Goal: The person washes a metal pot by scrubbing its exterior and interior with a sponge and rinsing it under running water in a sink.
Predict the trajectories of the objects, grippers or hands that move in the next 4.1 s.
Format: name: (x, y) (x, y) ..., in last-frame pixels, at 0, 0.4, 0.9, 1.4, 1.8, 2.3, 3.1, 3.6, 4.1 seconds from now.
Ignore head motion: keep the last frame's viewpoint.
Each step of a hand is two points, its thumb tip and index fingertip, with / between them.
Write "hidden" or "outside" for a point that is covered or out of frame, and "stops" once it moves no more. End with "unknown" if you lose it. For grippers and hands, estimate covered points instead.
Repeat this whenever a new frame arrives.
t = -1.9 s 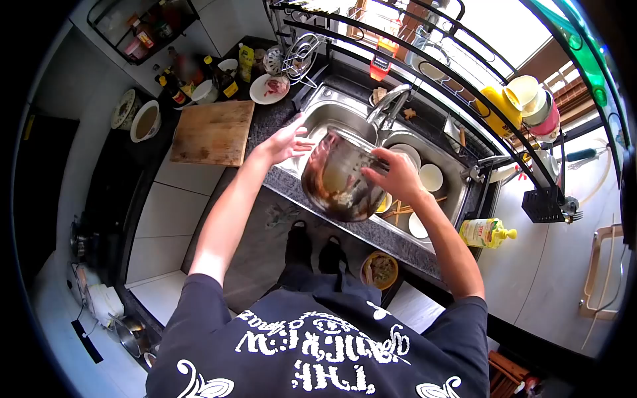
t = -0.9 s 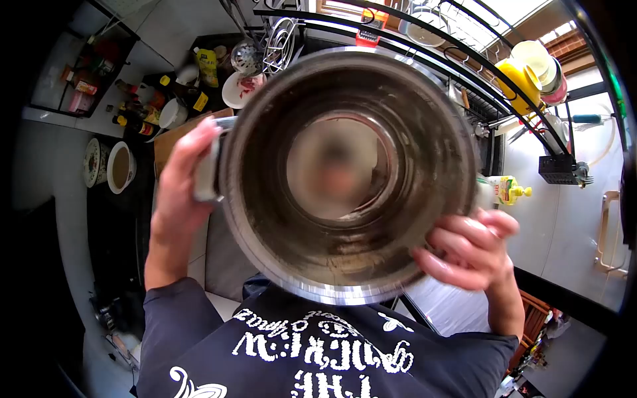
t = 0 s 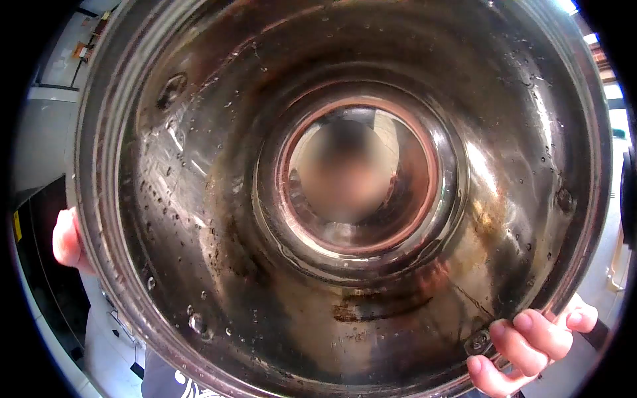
stainless steel pot: (346, 184) (410, 149) (410, 154) (379, 144) (353, 151) (383, 138) (364, 162) (364, 157) (369, 155)
yellow and green sponge: hidden hidden hidden hidden hidden hidden (418, 160) (434, 159) (450, 156)
left hand: (57, 248)/(68, 259) (170, 166)/(163, 165) (83, 182)/(109, 206) (78, 192)/(94, 184) (181, 155)/(189, 130) (316, 138)/(327, 133) (298, 173)/(305, 168) (304, 161)/(311, 157) (310, 154)/(319, 149)
right hand: (466, 373)/(458, 367) (510, 264)/(501, 261) (510, 315)/(502, 324) (498, 357)/(491, 342) (453, 270)/(448, 270) (456, 209)/(456, 201) (407, 166)/(417, 168) (432, 163)/(429, 156) (451, 149)/(443, 154)

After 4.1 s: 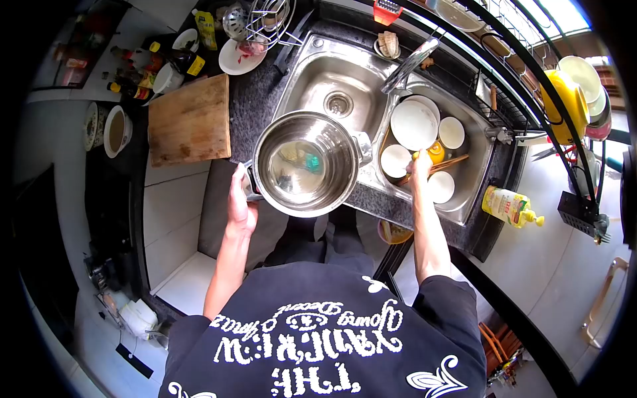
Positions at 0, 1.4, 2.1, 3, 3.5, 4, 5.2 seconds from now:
stainless steel pot: (306, 164) (291, 172) (298, 177) (300, 182) (301, 182) (311, 183) (502, 233)
yellow and green sponge: (420, 157) (302, 164) (313, 168) (294, 186) (313, 188) (313, 213) (550, 245)
left hand: (238, 167)/(251, 160) (256, 181)/(246, 155) (256, 173)/(254, 154) (258, 167)/(263, 149) (259, 169)/(262, 151) (270, 176)/(267, 168) (486, 227)/(482, 220)
right hand: (424, 147)/(415, 153) (302, 164)/(304, 157) (312, 182)/(308, 172) (292, 197)/(294, 188) (318, 191)/(320, 182) (298, 220)/(303, 209) (549, 246)/(554, 241)

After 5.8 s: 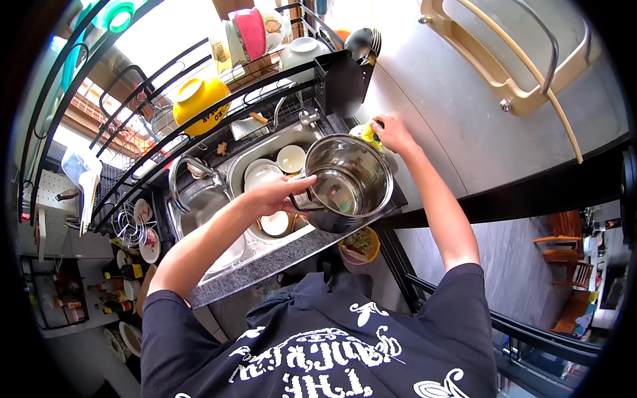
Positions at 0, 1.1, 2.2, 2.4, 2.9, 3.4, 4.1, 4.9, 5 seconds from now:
stainless steel pot: (346, 181) (340, 165) (340, 169) (340, 169) (316, 186) (229, 242) (195, 243) (200, 249) (200, 256)
yellow and green sponge: (374, 127) (371, 134) (366, 133) (369, 134) (379, 134) (266, 188) (219, 193) (209, 191) (201, 209)
left hand: (312, 175)/(313, 187) (305, 137)/(308, 140) (308, 140)/(308, 133) (310, 140)/(312, 136) (281, 167)/(282, 159) (203, 257)/(198, 248) (181, 255)/(179, 252) (188, 264)/(185, 260) (188, 272)/(184, 266)
right hand: (371, 123)/(373, 120) (368, 123)/(366, 122) (367, 119)/(371, 131) (365, 118)/(371, 131) (372, 137)/(391, 118) (263, 197)/(263, 187) (220, 196)/(216, 190) (206, 193)/(210, 190) (200, 215)/(205, 208)

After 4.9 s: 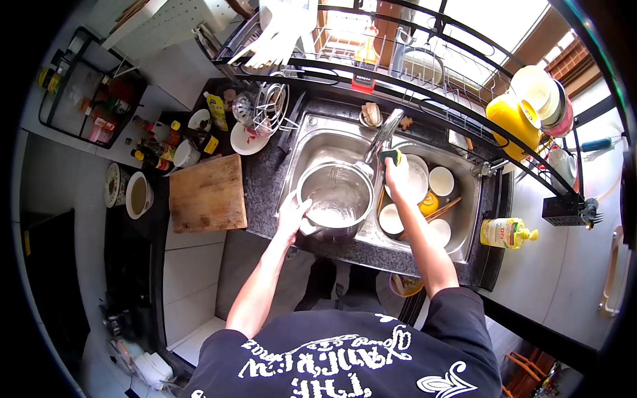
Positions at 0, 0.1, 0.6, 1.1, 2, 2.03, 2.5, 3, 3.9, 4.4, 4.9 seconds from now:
stainless steel pot: (335, 199) (331, 205) (318, 233) (320, 241) (324, 242) (324, 242) (321, 243) (312, 229) stops
yellow and green sponge: (390, 157) (374, 167) (338, 242) (336, 259) hidden hidden hidden (303, 243) hidden hidden (330, 260)
left hand: (310, 203)/(302, 192) (304, 210)/(296, 198) (285, 241)/(283, 222) (285, 230)/(287, 225) (288, 230)/(291, 217) (288, 229)/(291, 218) (286, 223)/(291, 208) (280, 208)/(285, 195) stops
right hand: (387, 157)/(390, 156) (371, 172)/(376, 168) (328, 228)/(337, 219) (335, 262)/(340, 257) (324, 227)/(325, 220) (319, 227)/(320, 220) (338, 256)/(336, 253) (299, 243)/(301, 238) (294, 221)/(297, 216) (290, 216)/(294, 214) (322, 255)/(323, 253)

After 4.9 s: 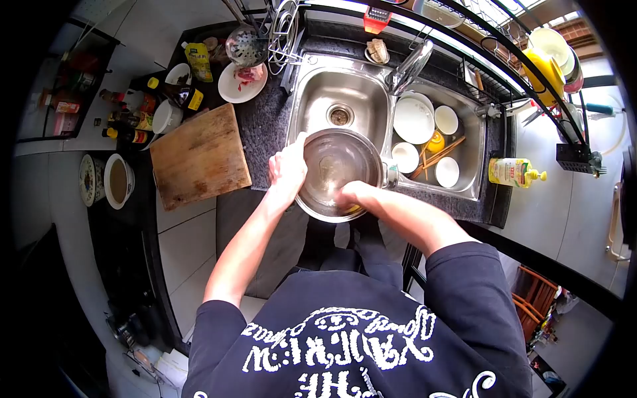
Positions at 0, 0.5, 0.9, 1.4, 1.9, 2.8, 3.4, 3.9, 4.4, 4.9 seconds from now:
stainless steel pot: (337, 174) (340, 174) (339, 175) (341, 177) (342, 179) (340, 183) (334, 170) (337, 174) (345, 115) (337, 120)
yellow and green sponge: (351, 207) (346, 209) (341, 211) (328, 210) (339, 209) (343, 217) hidden hidden (345, 150) (344, 138)
left hand: (297, 153)/(301, 136) (300, 150)/(306, 137) (299, 152)/(307, 137) (301, 153)/(308, 139) (312, 148)/(311, 139) (320, 148)/(317, 140) (310, 141)/(309, 118) (313, 202)/(303, 185) (320, 140)/(307, 124) (310, 135)/(301, 120)
right hand: (342, 203)/(342, 201) (328, 208)/(331, 206) (323, 209)/(325, 207) (323, 212)/(323, 209) (326, 209)/(325, 209) (328, 216)/(335, 214) (343, 202)/(360, 197) (335, 212)/(345, 205) (346, 155)/(348, 152) (343, 139)/(344, 132)

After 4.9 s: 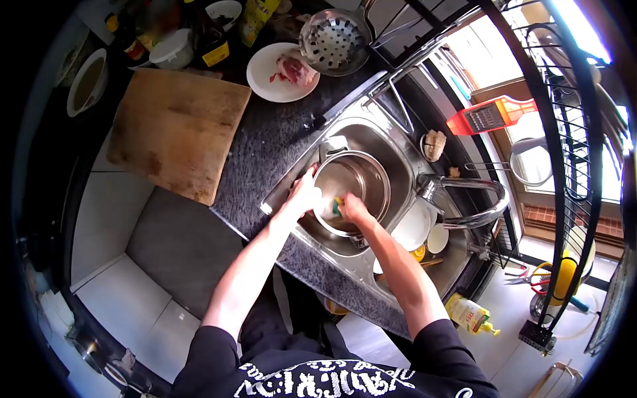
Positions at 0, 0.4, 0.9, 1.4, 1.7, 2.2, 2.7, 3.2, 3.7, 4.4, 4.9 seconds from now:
stainless steel pot: (350, 192) (347, 204) (352, 209) stops
yellow and green sponge: (338, 205) (340, 208) (342, 211) (339, 219) (337, 224) (333, 233) (329, 228) (324, 223) hidden hidden (342, 226)
left hand: (312, 190)/(312, 163) (317, 181)/(322, 171) (340, 176)/(342, 170) (338, 174)/(340, 171) (335, 175)/(341, 165) (335, 175)/(340, 167) (338, 177)/(343, 171) (338, 176)/(343, 168) (341, 175)/(345, 169) (349, 174)/(343, 173) (347, 175)/(342, 174)
right hand: (338, 206)/(342, 199) (322, 179)/(317, 180) (341, 199)/(341, 188) (357, 227)/(357, 220) (320, 226)/(310, 218) (338, 239)/(343, 240) (364, 213)/(363, 207) (324, 228)/(320, 227) (316, 222)/(311, 207) (348, 201)/(348, 191) (342, 222)/(340, 217)

